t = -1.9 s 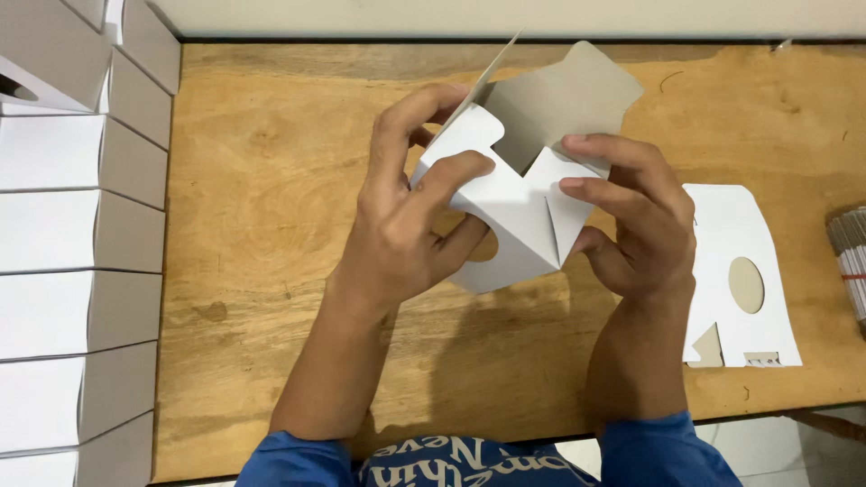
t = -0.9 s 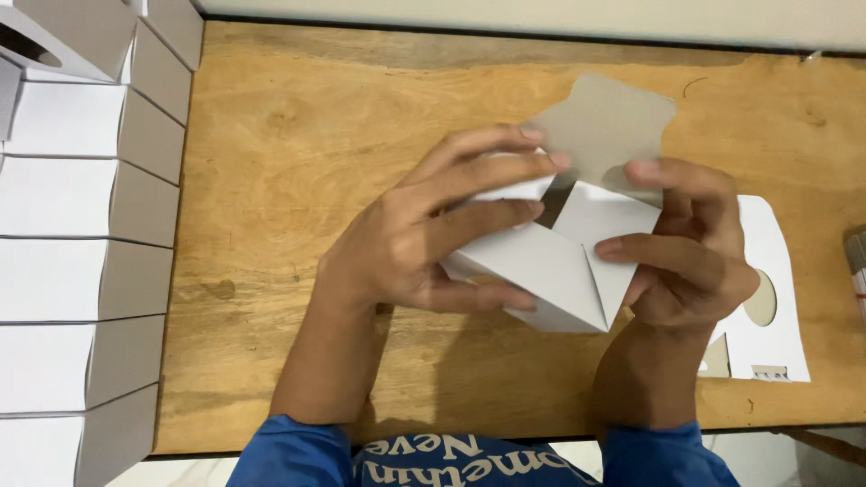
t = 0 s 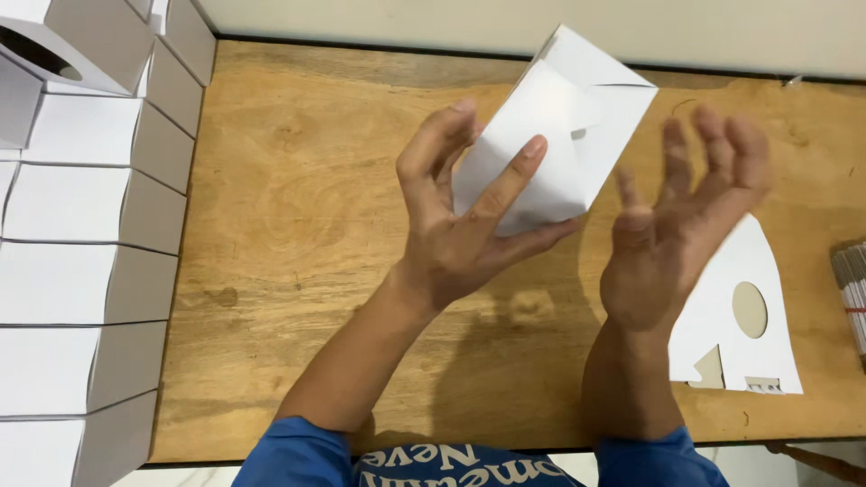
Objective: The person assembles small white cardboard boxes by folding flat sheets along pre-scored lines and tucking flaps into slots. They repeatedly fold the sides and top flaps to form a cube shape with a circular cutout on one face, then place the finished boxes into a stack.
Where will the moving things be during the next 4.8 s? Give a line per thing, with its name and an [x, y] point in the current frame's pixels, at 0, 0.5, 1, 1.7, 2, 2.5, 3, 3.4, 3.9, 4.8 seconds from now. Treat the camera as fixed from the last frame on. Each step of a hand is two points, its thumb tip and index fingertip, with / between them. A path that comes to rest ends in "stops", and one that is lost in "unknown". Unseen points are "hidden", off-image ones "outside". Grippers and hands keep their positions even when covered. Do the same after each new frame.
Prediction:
white cardboard box with oval cutout: [555, 135] [604, 139] [609, 163] [622, 160] [571, 156] [566, 155] [571, 168] [523, 209] [519, 258] [513, 264]
left hand: [574, 201]/[530, 142] [570, 272]/[498, 131] [543, 227]/[537, 146] [559, 238]/[564, 204] [515, 210]/[486, 179] [499, 217]/[477, 193] [578, 279]/[487, 187] [501, 268]/[486, 188] [492, 305]/[496, 218] [497, 316]/[524, 238]
right hand: [633, 194]/[731, 126] [581, 237]/[601, 236] [573, 223]/[657, 164] [591, 194]/[644, 161] [574, 226]/[667, 185] [572, 232]/[648, 188] [583, 235]/[728, 143] [601, 262]/[623, 197] [602, 255]/[567, 237] [555, 247]/[587, 227]

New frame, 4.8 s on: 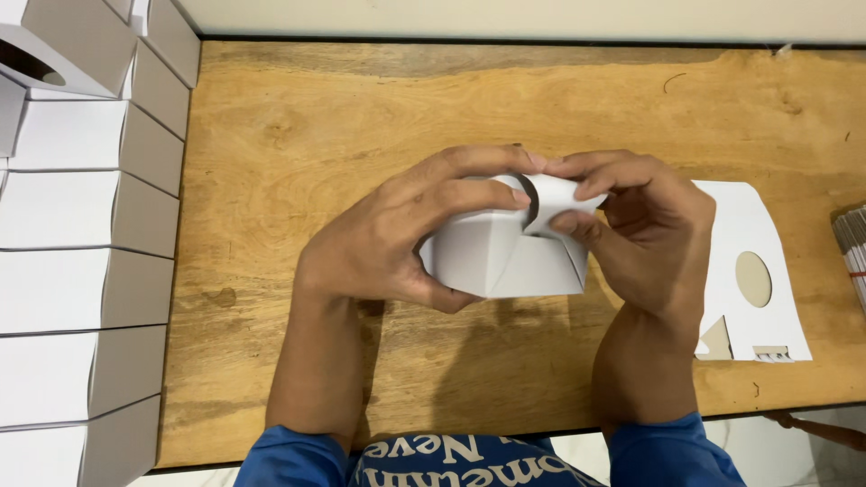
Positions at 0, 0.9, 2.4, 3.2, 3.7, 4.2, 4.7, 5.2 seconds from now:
white cardboard box with oval cutout: [511, 237] [483, 229] [455, 213] [456, 221] [468, 223] [457, 220] [466, 225] [469, 217]
left hand: [499, 290]/[521, 205] [454, 268]/[479, 205] [428, 258]/[432, 244] [463, 283]/[467, 267] [464, 288]/[448, 253] [450, 275]/[453, 259] [471, 299]/[438, 265] [457, 287]/[465, 270]
right hand: [554, 218]/[585, 195] [522, 253]/[519, 218] [502, 274]/[501, 220] [495, 271]/[476, 269] [479, 275]/[475, 264] [507, 263]/[494, 249] [482, 292]/[474, 270] [490, 272]/[475, 267]

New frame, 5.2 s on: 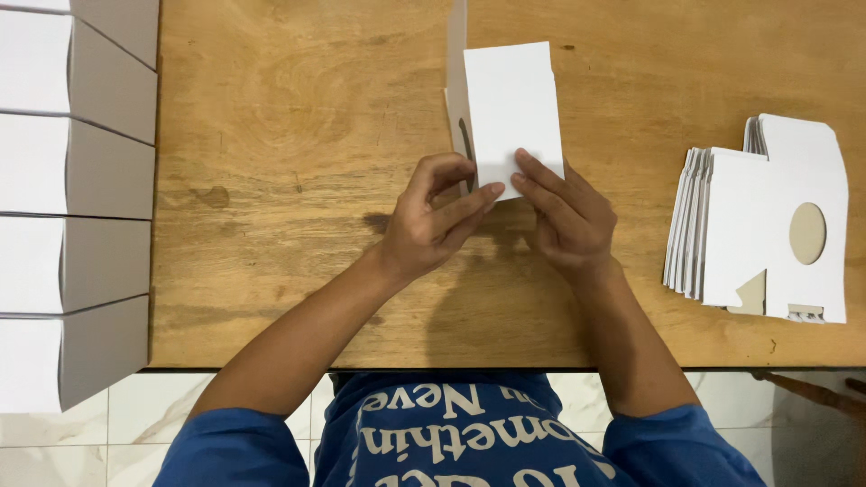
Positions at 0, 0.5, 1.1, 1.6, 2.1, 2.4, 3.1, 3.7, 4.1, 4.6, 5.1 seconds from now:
white cardboard box with oval cutout: [510, 122] [530, 124] [469, 122] [459, 127] [475, 134] [488, 133] [492, 133] [502, 133] [508, 142] [497, 145] [488, 158]
left hand: [485, 206]/[498, 187] [476, 199]/[467, 188] [451, 176]/[416, 160] [436, 166]/[443, 179] [452, 187]/[439, 190] [492, 198]/[485, 190] [473, 188]/[456, 179] [481, 206]/[476, 161] [484, 215]/[472, 162] [489, 277]/[490, 156] [483, 238]/[465, 139]
right hand: [527, 192]/[508, 184] [515, 197]/[573, 123] [485, 197]/[489, 173] [474, 201]/[492, 170] [468, 199]/[482, 158] [482, 199]/[495, 183] [482, 201]/[498, 188] [476, 194]/[491, 149] [473, 207]/[500, 148] [455, 233]/[482, 186] [539, 217]/[570, 158]

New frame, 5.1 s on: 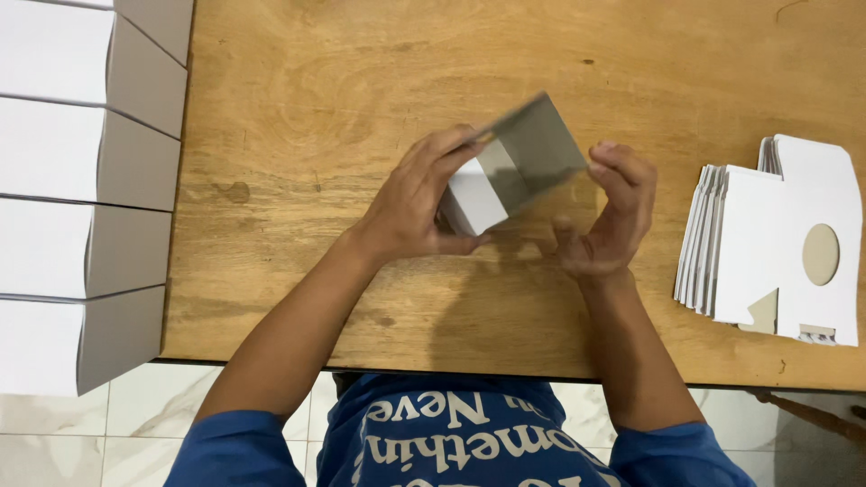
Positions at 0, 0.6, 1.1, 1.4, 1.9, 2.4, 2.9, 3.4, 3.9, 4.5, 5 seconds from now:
white cardboard box with oval cutout: [509, 165] [505, 162] [491, 151] [479, 156] [474, 155] [476, 151] [474, 153] [479, 153] [491, 194] [492, 198] [492, 221]
left hand: [499, 244]/[487, 146] [456, 209]/[481, 147] [477, 209]/[475, 163] [497, 225]/[495, 192] [502, 248]/[464, 215] [491, 209]/[470, 208] [495, 206]/[485, 185] [499, 220]/[474, 143] [504, 263]/[483, 183] [484, 219]/[485, 170] [497, 233]/[492, 181]
right hand: [558, 225]/[590, 168] [548, 245]/[558, 175] [507, 239]/[510, 205] [504, 236]/[517, 206] [498, 205]/[494, 196] [509, 198]/[484, 194] [506, 202]/[496, 195] [514, 205]/[573, 180] [523, 212]/[520, 185] [505, 258]/[514, 205] [525, 240]/[529, 211]

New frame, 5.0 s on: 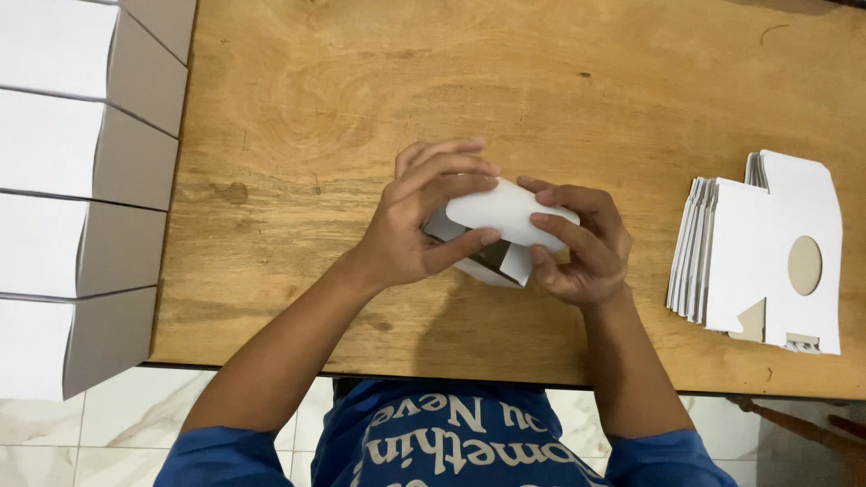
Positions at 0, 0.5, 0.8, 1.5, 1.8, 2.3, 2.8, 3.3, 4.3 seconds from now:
white cardboard box with oval cutout: [498, 227] [500, 238] [492, 238] [492, 219] [501, 200] [499, 206] [501, 213] stops
left hand: [504, 239]/[500, 187] [502, 238]/[492, 229] [453, 322]/[477, 152] [482, 268]/[491, 180] [495, 227]/[483, 144] [483, 226]/[485, 148] [480, 233]/[487, 162] [482, 239]/[484, 156] [475, 236]/[494, 199]
right hand: [530, 246]/[534, 218] [537, 223]/[531, 233] [517, 267]/[534, 233] [514, 265]/[512, 248] [511, 249]/[517, 230] [501, 280]/[512, 236] [513, 296]/[519, 251] [506, 270]/[509, 254] [511, 287]/[506, 263]

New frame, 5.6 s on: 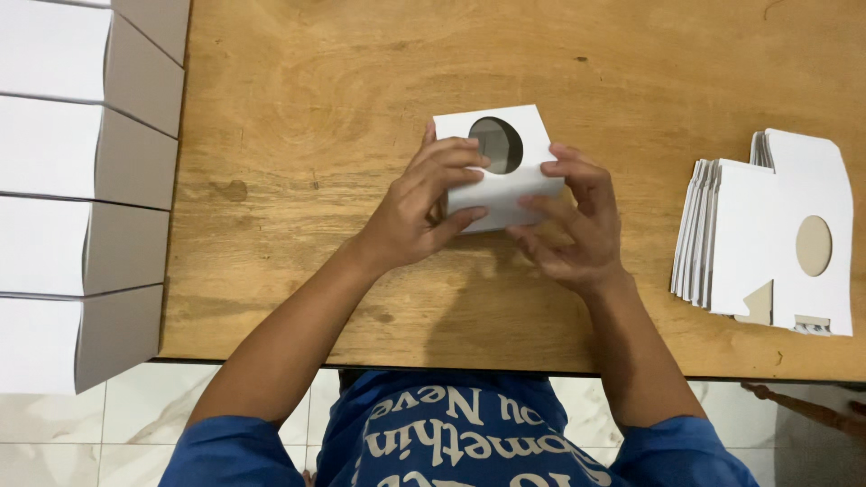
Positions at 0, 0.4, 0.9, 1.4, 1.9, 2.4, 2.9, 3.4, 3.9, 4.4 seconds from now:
white cardboard box with oval cutout: [494, 165] [498, 170] [494, 153] [498, 165] [335, 113] outside outside outside outside outside
left hand: [488, 213]/[487, 178] [494, 220]/[496, 205] [485, 204]/[492, 193] [486, 179]/[480, 147] [333, 152]/[346, 158] outside outside outside outside outside
right hand: [508, 225]/[521, 202] [506, 213]/[510, 207] [547, 199]/[527, 200] [557, 166]/[578, 135] [377, 214]/[389, 99] outside outside outside outside outside

